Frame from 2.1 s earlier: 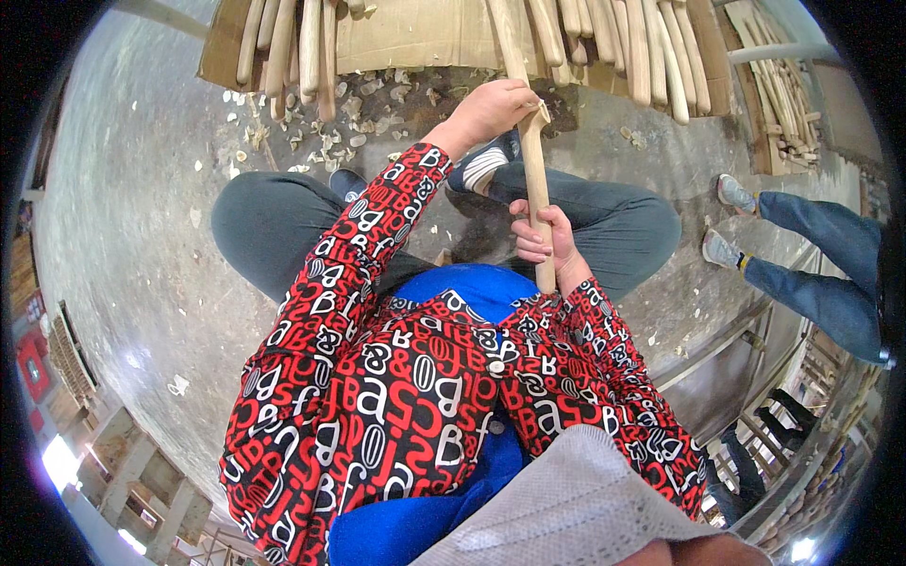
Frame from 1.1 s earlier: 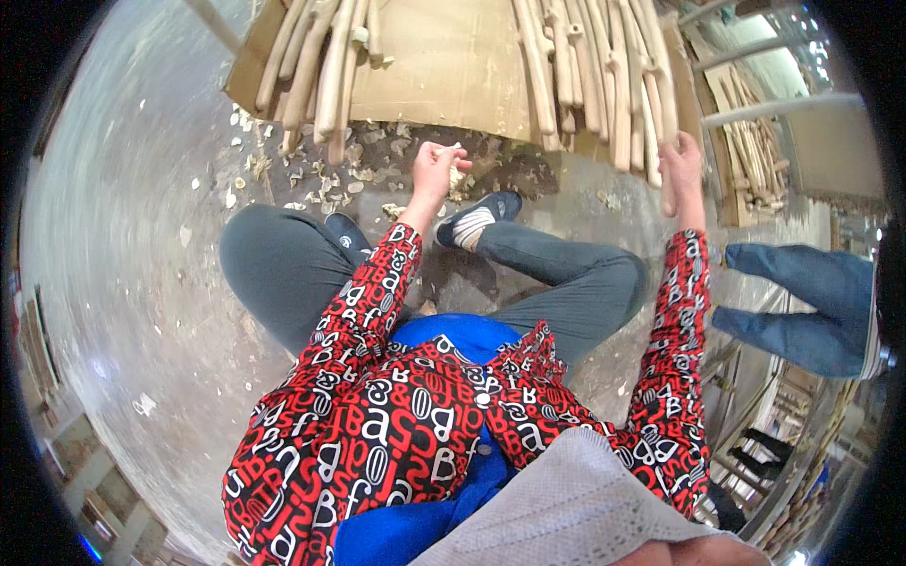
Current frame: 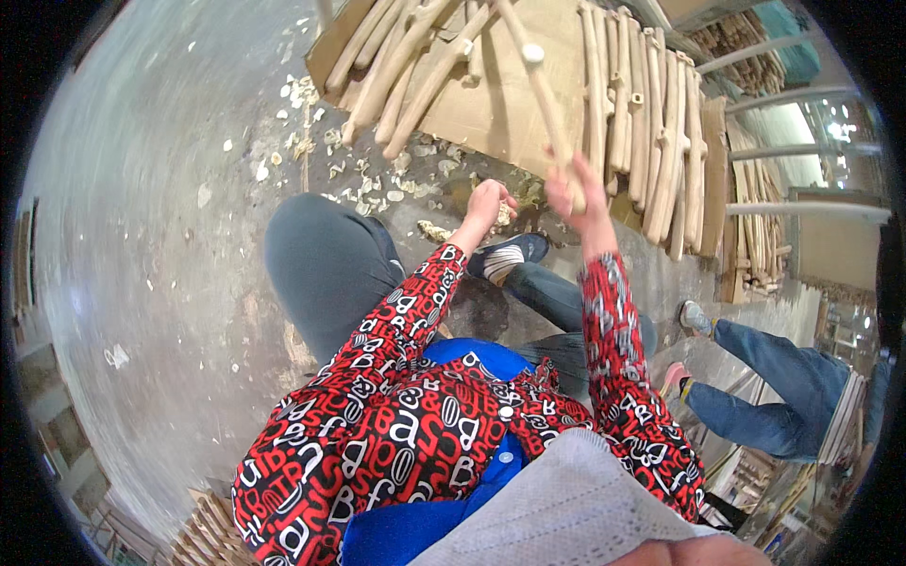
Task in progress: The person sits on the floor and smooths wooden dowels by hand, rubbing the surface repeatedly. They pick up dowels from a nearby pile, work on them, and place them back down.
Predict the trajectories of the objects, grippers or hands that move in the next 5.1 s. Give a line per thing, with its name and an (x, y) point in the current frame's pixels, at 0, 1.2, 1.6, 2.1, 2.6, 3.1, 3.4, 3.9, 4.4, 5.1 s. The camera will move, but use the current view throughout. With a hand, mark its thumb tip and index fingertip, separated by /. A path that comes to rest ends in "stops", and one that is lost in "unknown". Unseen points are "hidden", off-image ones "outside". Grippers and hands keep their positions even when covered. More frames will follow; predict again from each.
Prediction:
wooden dowel with side socket: (542, 82) (525, 206) (519, 213) (523, 215) (544, 222) (547, 222) (541, 221) (540, 224) (538, 222) (529, 216)
crumpled wad of tape scraps: (503, 212) hidden hidden hidden (518, 211) (521, 240) (518, 239) (511, 236) (505, 233) hidden
left hand: (500, 188)/(506, 195) (512, 192)/(515, 186) (509, 207)/(501, 204) (500, 197)/(493, 201) (528, 182)/(530, 184) (532, 211)/(533, 215) (532, 218)/(526, 211) (528, 211)/(525, 214) (526, 209)/(524, 215) (516, 205)/(509, 201)
right hand: (577, 149)/(545, 146) (505, 293)/(509, 290) (500, 297)/(510, 294) (503, 295)/(508, 291) (543, 295)/(525, 292) (548, 293)/(529, 287) (538, 291)/(522, 287) (538, 292)/(522, 289) (531, 293)/(517, 290) (511, 293)/(507, 291)

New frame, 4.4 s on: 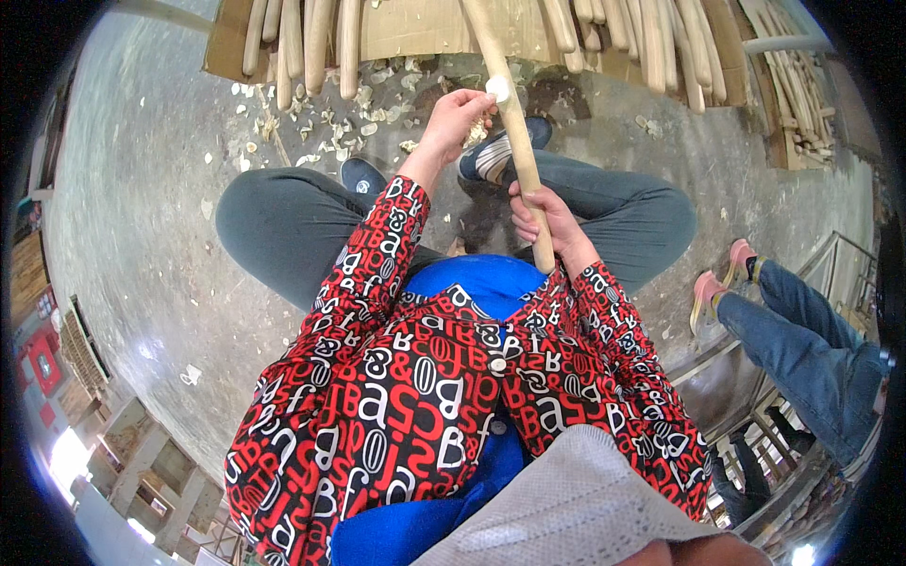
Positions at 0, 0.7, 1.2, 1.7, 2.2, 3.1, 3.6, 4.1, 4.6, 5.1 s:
crumpled wad of tape scraps: (477, 132) hidden hidden hidden hidden (456, 136) (467, 130) (469, 129) stops
left hand: (491, 97)/(493, 104) (480, 97)/(473, 95) (453, 58)/(455, 62) (488, 97)/(486, 98) (483, 94)/(484, 99) (467, 99)/(471, 95) (476, 98)/(477, 107) stops
right hand: (528, 192)/(512, 192) (507, 197)/(505, 196) (540, 190)/(516, 191) (518, 196)/(506, 194) (509, 201)/(506, 196) stops

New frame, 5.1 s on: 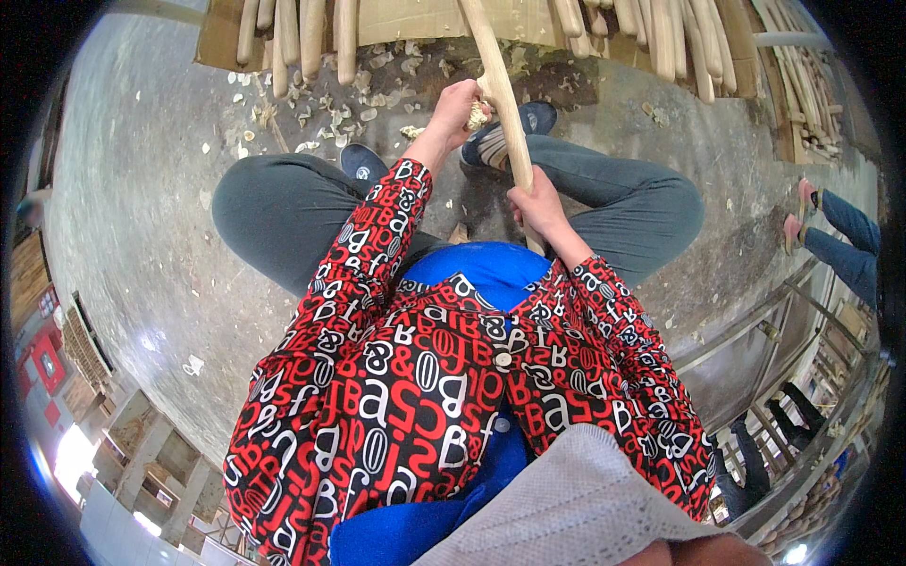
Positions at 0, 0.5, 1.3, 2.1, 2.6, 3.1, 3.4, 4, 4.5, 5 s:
crumpled wad of tape scraps: (478, 115) (481, 118) hidden hidden hidden (466, 100) hidden hidden hidden hidden
left hand: (480, 85)/(486, 89) (483, 92)/(487, 82) (487, 105)/(481, 102) (474, 89)/(476, 94) (480, 89)/(481, 88) (480, 90)/(475, 91) (483, 92)/(479, 96) (483, 81)/(482, 83) (503, 80)/(507, 65) (510, 73)/(513, 74)
right hand: (511, 189)/(515, 178) (508, 189)/(512, 177) (508, 179)/(510, 167) (503, 183)/(508, 173) (503, 184)/(508, 172) (503, 185)/(513, 175) (505, 184)/(515, 173) (522, 175)/(506, 169) (529, 177)/(511, 174) (550, 183)/(519, 176)

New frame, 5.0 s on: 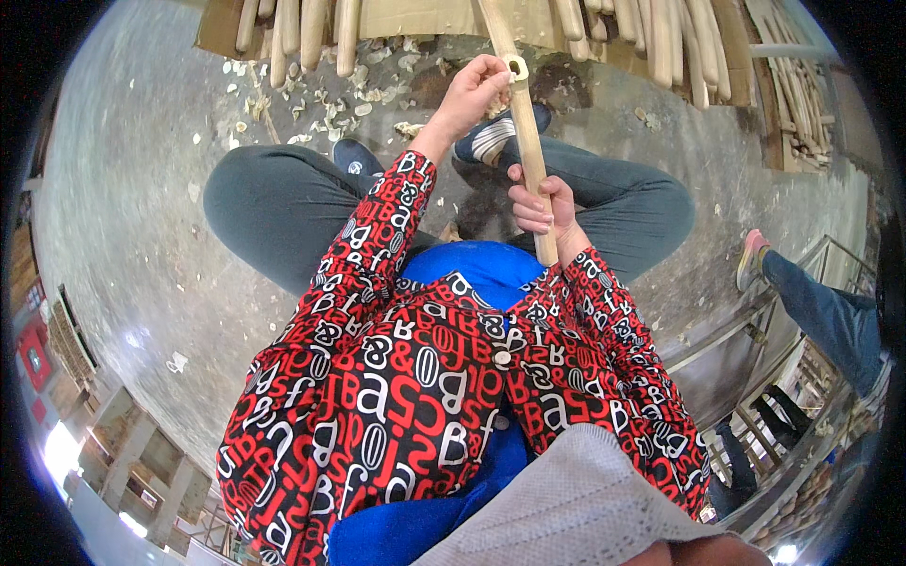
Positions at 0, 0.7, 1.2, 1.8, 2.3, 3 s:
wooden dowel with side socket: (520, 92) (516, 93) (511, 95) (636, 11) outside outside
wooden dowel with side socket: (347, 34) (347, 34) (347, 34) (347, 34) (347, 34) outside
crumpled wad of tape scraps: hidden hidden hidden (431, 70) (430, 77) (442, 103)
left hand: (510, 73)/(513, 74) (521, 81)/(516, 58) (478, 40)/(474, 37) (421, 56)/(418, 44) (410, 59)/(410, 50) (417, 69)/(435, 71)
right hand: (546, 182)/(515, 175) (557, 180)/(540, 188) (561, 181)/(540, 190) (653, 112)/(641, 95) outside outside/(430, 17)

